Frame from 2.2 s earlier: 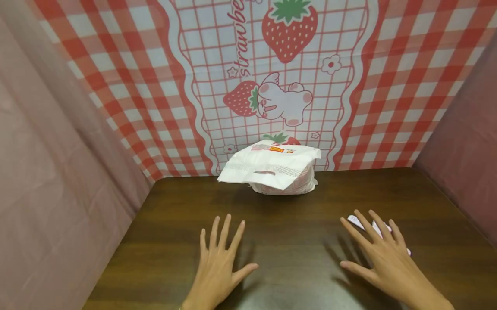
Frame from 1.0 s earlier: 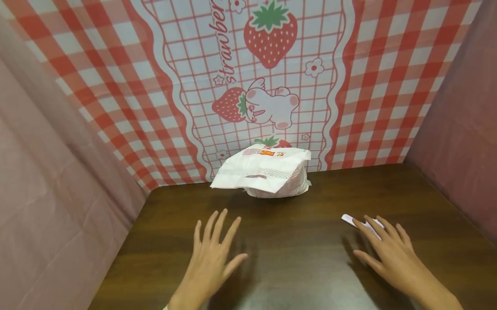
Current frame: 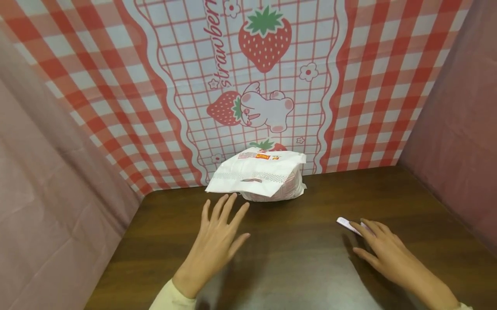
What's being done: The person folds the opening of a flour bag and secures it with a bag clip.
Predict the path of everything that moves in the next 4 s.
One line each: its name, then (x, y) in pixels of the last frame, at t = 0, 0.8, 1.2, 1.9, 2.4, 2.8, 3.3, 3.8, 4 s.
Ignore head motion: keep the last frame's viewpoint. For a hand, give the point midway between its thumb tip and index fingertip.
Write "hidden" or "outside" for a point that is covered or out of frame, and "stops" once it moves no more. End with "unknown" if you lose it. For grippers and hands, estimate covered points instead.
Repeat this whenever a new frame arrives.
left hand: (253, 219) (262, 208) (266, 202) (268, 194) (265, 194) (265, 194) (261, 190) (255, 185) (253, 184)
right hand: (355, 236) (361, 227) (364, 229) (366, 229) (365, 229) (362, 228) (333, 207) (307, 189) (301, 187)

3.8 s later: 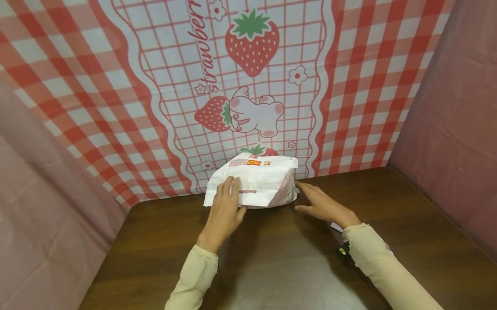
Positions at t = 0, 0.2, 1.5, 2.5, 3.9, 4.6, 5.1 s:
white flour bag with red print: (256, 181) (257, 181) (264, 181) (265, 187) (268, 201) (269, 208) (270, 219)
left hand: (247, 192) (244, 191) (250, 190) (251, 198) (251, 210) (250, 218) (250, 226)
right hand: (300, 194) (294, 192) (286, 190) (289, 194) (293, 210) (296, 219) (298, 228)

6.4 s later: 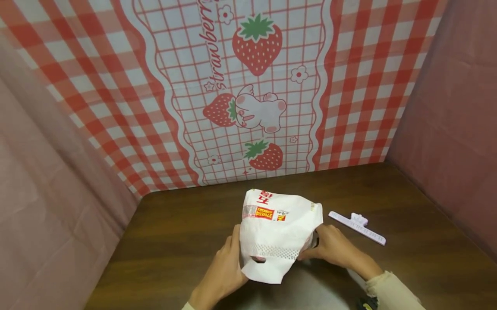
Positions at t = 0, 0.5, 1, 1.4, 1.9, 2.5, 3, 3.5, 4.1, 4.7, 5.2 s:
left hand: (258, 241) (260, 247) (253, 246) (271, 263) (281, 259) (272, 246) (267, 224) (269, 194) (274, 195) (279, 205) (273, 193)
right hand: (305, 243) (310, 254) (309, 253) (308, 251) (333, 225) (303, 233) (303, 220) (316, 205) (311, 198) (295, 203) (310, 203)

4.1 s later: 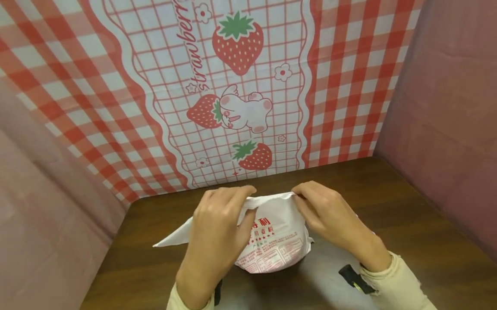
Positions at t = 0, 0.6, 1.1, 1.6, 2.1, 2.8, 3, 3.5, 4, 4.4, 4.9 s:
left hand: (257, 198) (263, 208) (257, 195) (256, 195) (260, 196) stops
right hand: (296, 198) (279, 205) (296, 203) (297, 200) (297, 201) (298, 201) (299, 201) (302, 202) (315, 196) (327, 189) (331, 190)

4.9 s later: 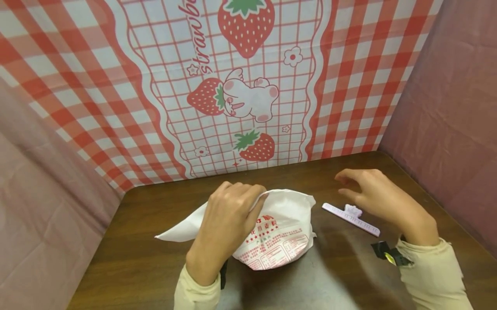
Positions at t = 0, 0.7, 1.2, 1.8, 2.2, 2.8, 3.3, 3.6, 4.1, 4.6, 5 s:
purple bag clip: (352, 218) (352, 218) (352, 218) (350, 217) (349, 216) (346, 213) (346, 210) (347, 208) (345, 202) (344, 196) (341, 192)
right hand: (341, 185) (345, 191) (348, 199) (353, 208) (355, 210) (347, 204) (347, 204) (346, 202) (344, 196) (344, 191) (342, 189)

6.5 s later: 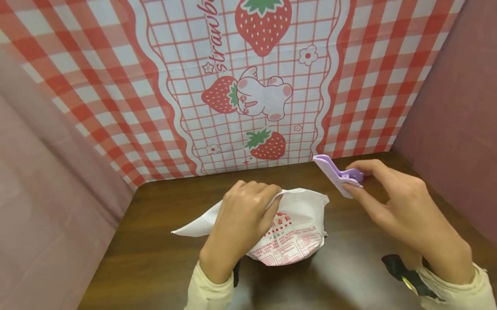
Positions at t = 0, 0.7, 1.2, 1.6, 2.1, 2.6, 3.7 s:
purple bag clip: (336, 176) (319, 172) (314, 177) (322, 181) (311, 183) (305, 184) (299, 185)
right hand: (350, 180) (335, 178) (329, 185) (337, 188) (328, 191) (324, 192) (317, 191)

